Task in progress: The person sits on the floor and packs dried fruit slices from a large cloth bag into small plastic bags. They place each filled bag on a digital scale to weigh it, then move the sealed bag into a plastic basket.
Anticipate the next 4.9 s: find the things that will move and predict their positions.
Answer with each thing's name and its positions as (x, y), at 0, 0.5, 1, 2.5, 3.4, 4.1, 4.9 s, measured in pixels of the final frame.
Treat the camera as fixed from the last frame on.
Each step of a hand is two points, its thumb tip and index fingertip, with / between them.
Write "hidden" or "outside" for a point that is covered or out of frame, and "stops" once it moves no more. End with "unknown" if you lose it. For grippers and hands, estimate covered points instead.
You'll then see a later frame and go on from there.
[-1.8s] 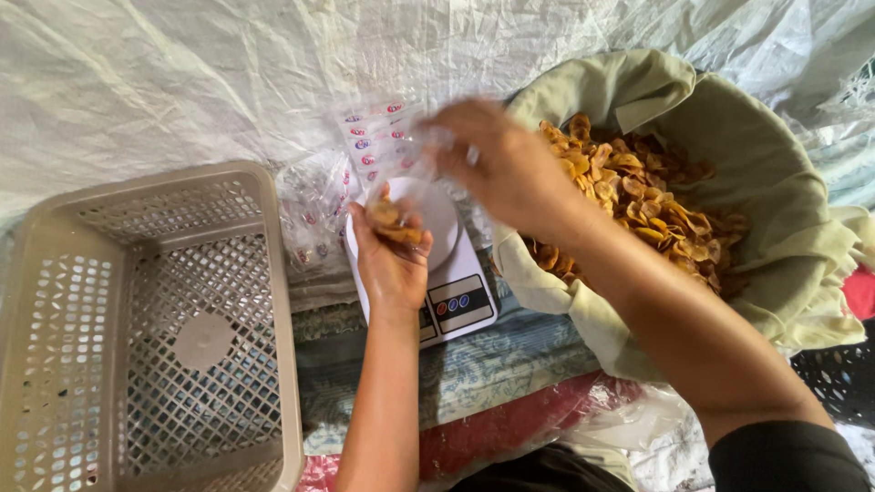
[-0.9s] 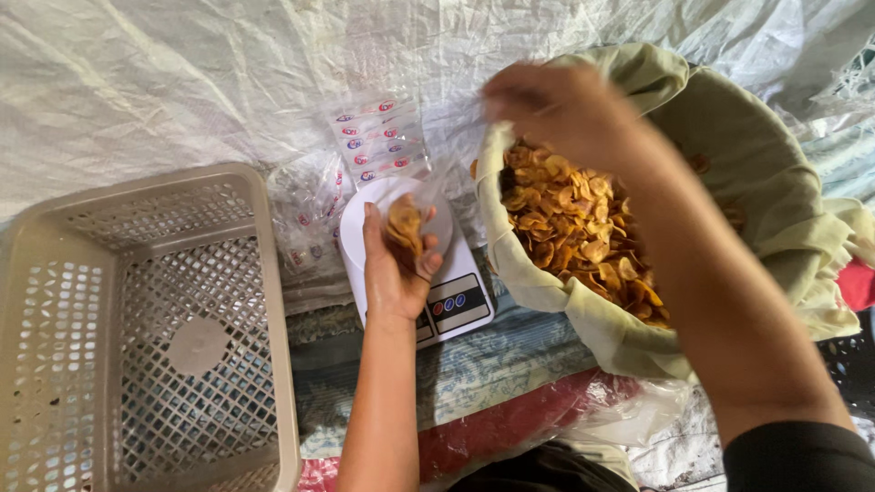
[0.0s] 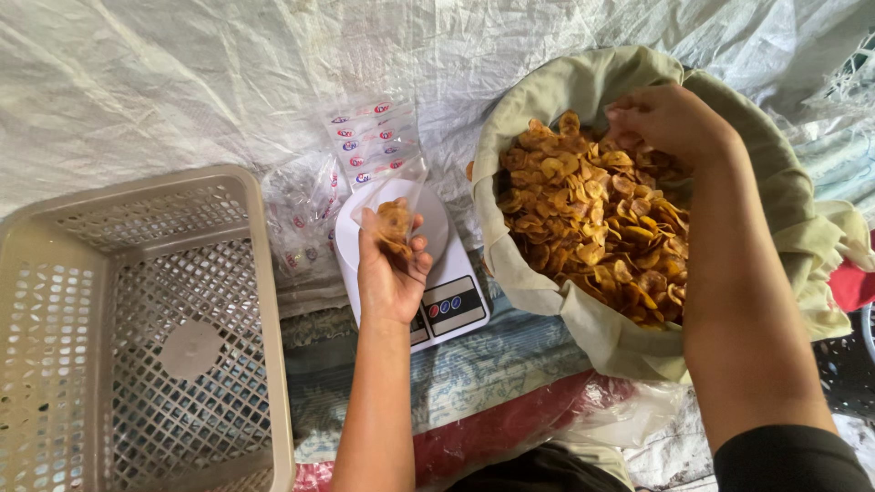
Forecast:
small clear plastic bag of fruit slices: (392, 227) (395, 226) (391, 227) (402, 232) (411, 233) (391, 223) (387, 226)
pinch of dried fruit slices: hidden hidden (622, 127) (426, 182) (404, 210) hidden hidden
right hand: (611, 116)/(610, 117) (616, 141)/(616, 128) (616, 143)/(624, 120) (452, 178)/(435, 168) (417, 197)/(408, 188) (592, 189)/(586, 160) (582, 193)/(578, 165)

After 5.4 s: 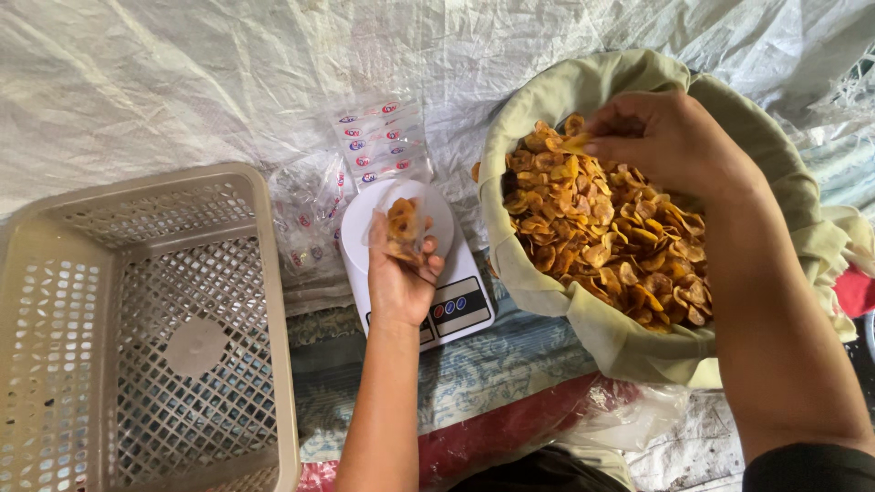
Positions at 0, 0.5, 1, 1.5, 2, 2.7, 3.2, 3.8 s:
small clear plastic bag of fruit slices: (405, 227) (426, 232) (402, 229) stops
pinch of dried fruit slices: (574, 142) (425, 215) hidden hidden hidden hidden hidden hidden
right hand: (589, 147)/(588, 129) (446, 209)/(438, 203) (549, 152)/(548, 128) (615, 190)/(607, 183) (598, 223)/(606, 217) (640, 218)/(638, 187) (633, 180)/(624, 176) (647, 208)/(640, 191)

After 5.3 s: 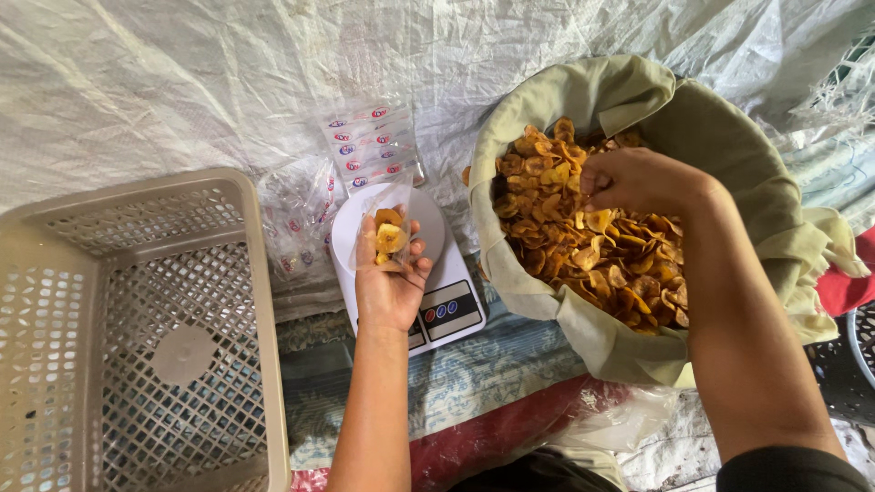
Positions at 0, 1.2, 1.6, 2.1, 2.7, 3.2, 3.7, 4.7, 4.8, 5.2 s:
small clear plastic bag of fruit slices: (390, 235) (389, 235) (389, 234) (390, 234) (406, 244) (394, 237) (402, 235) (415, 249) (414, 233) (401, 240)
pinch of dried fruit slices: hidden hidden hidden (596, 189) (439, 210) (444, 185) (437, 189) (413, 233) hidden hidden
left hand: (364, 221)/(396, 213) (363, 221)/(395, 212) (363, 220)/(397, 212) (364, 220)/(397, 210) (364, 220)/(409, 215) (355, 224)/(399, 222) (366, 219)/(400, 221) (373, 224)/(415, 221) (378, 228)/(410, 216) (371, 226)/(402, 212)
right hand: (589, 208)/(590, 194) (600, 227)/(596, 207) (596, 232)/(593, 202) (591, 211)/(599, 195) (436, 230)/(418, 207) (440, 209)/(435, 175) (435, 203)/(425, 174) (419, 216)/(411, 209) (419, 195)/(400, 184) (484, 163)/(462, 134)

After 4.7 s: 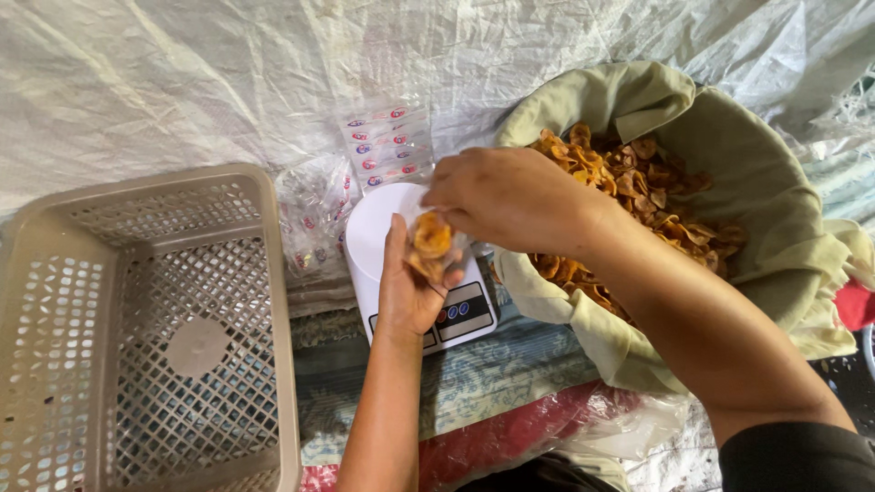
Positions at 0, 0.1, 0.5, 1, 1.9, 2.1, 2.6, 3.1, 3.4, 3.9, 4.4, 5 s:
small clear plastic bag of fruit slices: (433, 246) (434, 230) (419, 237) (405, 236) (405, 235) (415, 237) (427, 243) (412, 242) (406, 243) (413, 239) stops
pinch of dried fruit slices: hidden hidden hidden hidden (574, 153) (560, 127) (437, 216) hidden hidden hidden hidden hidden
left hand: (392, 221)/(433, 219) (397, 224)/(429, 214) (390, 222)/(420, 209) (375, 221)/(412, 214) (377, 221)/(414, 211) (384, 223)/(417, 216) (386, 219)/(428, 217) (371, 222)/(416, 210) (373, 225)/(409, 218) (381, 223)/(413, 214) (388, 222)/(413, 216) (388, 221)/(414, 215)
right hand: (441, 213)/(433, 206) (442, 192)/(424, 181) (510, 162)/(488, 132) (568, 167)/(564, 156) (572, 166)/(580, 153) (564, 136)/(573, 122) (452, 210)/(439, 202) (475, 168)/(456, 142) (593, 117)/(603, 118) (612, 147)/(614, 148) (595, 141)/(604, 132) (570, 169)/(562, 149)

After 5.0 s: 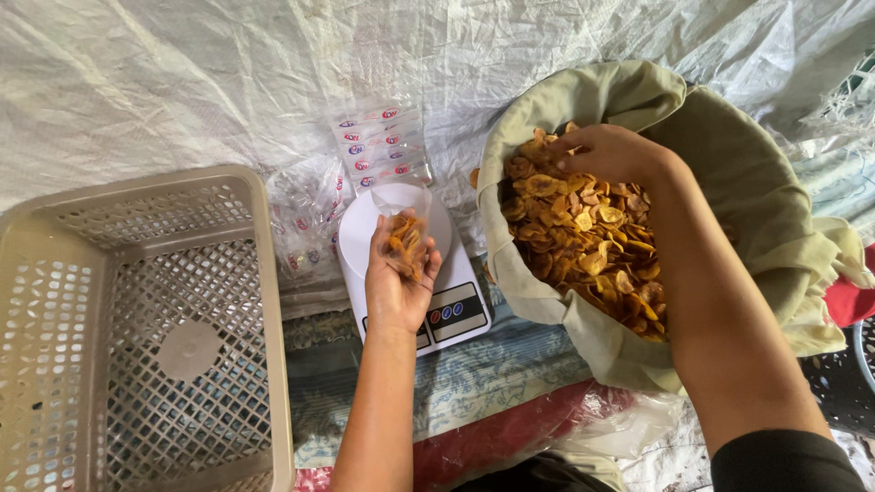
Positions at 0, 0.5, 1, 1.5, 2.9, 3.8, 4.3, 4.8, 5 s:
small clear plastic bag of fruit slices: (406, 241) (407, 241) (407, 241) (402, 244) (403, 241) (409, 244) (413, 242) (424, 250) (429, 253)
pinch of dried fruit slices: hidden hidden hidden hidden hidden (582, 173) (520, 154) (429, 230) hidden
left hand: (379, 221)/(406, 215) (381, 221)/(407, 214) (380, 222)/(408, 216) (378, 224)/(406, 217) (377, 222)/(406, 216) (384, 224)/(410, 217) (383, 223)/(410, 212) (386, 223)/(422, 217) (395, 224)/(441, 221)
right hand: (561, 167)/(553, 148) (591, 177)/(578, 172) (530, 147)/(538, 137) (566, 137)/(574, 133) (580, 113)/(575, 96) (590, 179)/(580, 177) (526, 156)/(512, 136) (446, 220)/(433, 215) (428, 224)/(412, 213)

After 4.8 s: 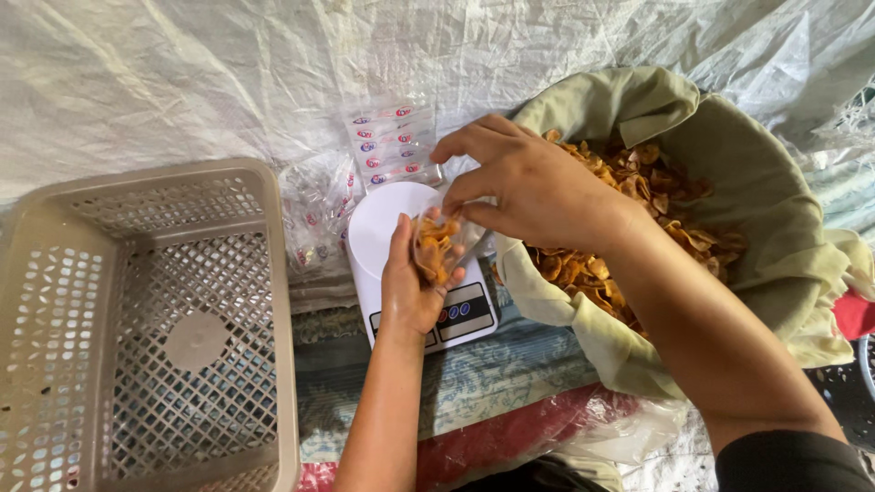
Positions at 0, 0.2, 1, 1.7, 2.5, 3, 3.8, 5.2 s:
small clear plastic bag of fruit slices: (437, 247) (442, 250) (417, 240) (418, 238) (417, 237) (414, 237) (423, 239) (423, 239)
left hand: (400, 220)/(435, 215) (408, 220)/(454, 220) (386, 218)/(422, 210) (389, 217)/(423, 210) (388, 218)/(423, 208) (385, 217)/(420, 208) (389, 219)/(424, 210) (396, 219)/(429, 216)
right hand: (463, 217)/(450, 212) (444, 221)/(428, 209) (641, 157)/(669, 152) (648, 206)/(649, 185) (651, 188)/(641, 172) (627, 174)/(618, 164) (548, 152)/(545, 128) (615, 185)/(623, 192)

